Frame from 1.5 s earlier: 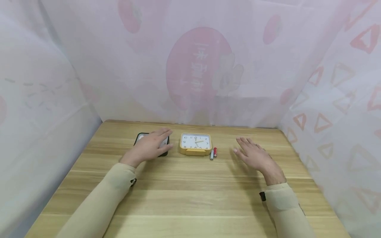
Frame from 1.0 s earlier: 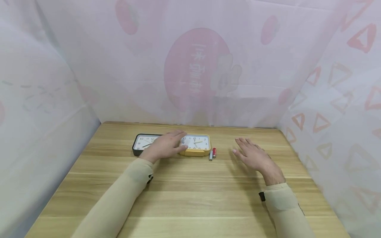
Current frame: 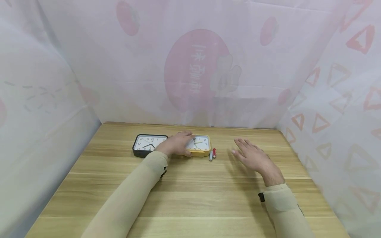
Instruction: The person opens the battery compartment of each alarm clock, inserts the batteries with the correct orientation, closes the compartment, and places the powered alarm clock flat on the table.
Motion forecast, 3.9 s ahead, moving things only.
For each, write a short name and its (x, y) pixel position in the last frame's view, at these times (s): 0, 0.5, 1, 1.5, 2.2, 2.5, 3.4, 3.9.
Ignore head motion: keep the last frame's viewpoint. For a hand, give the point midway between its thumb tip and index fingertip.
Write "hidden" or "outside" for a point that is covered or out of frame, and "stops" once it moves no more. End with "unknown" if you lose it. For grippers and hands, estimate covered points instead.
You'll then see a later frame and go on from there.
yellow alarm clock: (196, 145) (195, 146) (195, 147) (194, 150) (192, 154) (193, 155) (195, 155) hidden
left hand: (189, 144) (189, 145) (187, 147) (185, 149) (182, 153) (183, 155) (186, 156) unknown
right hand: (228, 145) (224, 144) (220, 145) (215, 145) (205, 145) stops

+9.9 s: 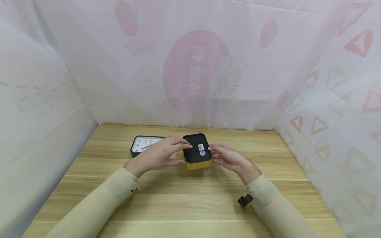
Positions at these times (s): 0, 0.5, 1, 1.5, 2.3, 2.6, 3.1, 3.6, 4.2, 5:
yellow alarm clock: (196, 150) (195, 155) (195, 161) (194, 166) (194, 161) (194, 162) (194, 164) (192, 165) stops
black battery cover: hidden (189, 157) (189, 163) (190, 167) (192, 162) (192, 163) (194, 165) (192, 167) stops
left hand: (183, 155) (181, 152) (185, 156) (186, 161) (186, 158) (187, 159) (187, 161) (186, 164) (186, 165) (179, 169)

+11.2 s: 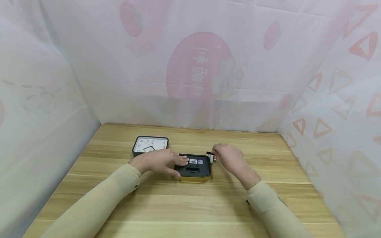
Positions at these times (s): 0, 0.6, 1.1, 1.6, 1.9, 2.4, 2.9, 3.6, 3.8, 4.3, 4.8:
black battery cover: (211, 153) (221, 152) (224, 154) (224, 155) (223, 156) (224, 157) hidden hidden hidden hidden hidden
right hand: (208, 154) (217, 152) (221, 154) (221, 155) (220, 157) (218, 156) (215, 154) (211, 153) (210, 153) (210, 155) (210, 157)

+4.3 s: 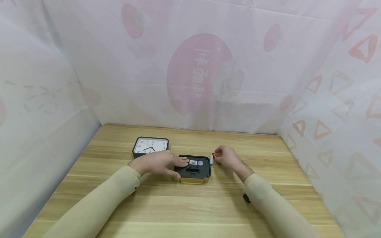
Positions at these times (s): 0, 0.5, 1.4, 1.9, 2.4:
red battery: (214, 156) (214, 156) (211, 155) (207, 159) (202, 163)
right hand: (210, 156) (210, 158) (208, 157) (204, 160) (199, 165)

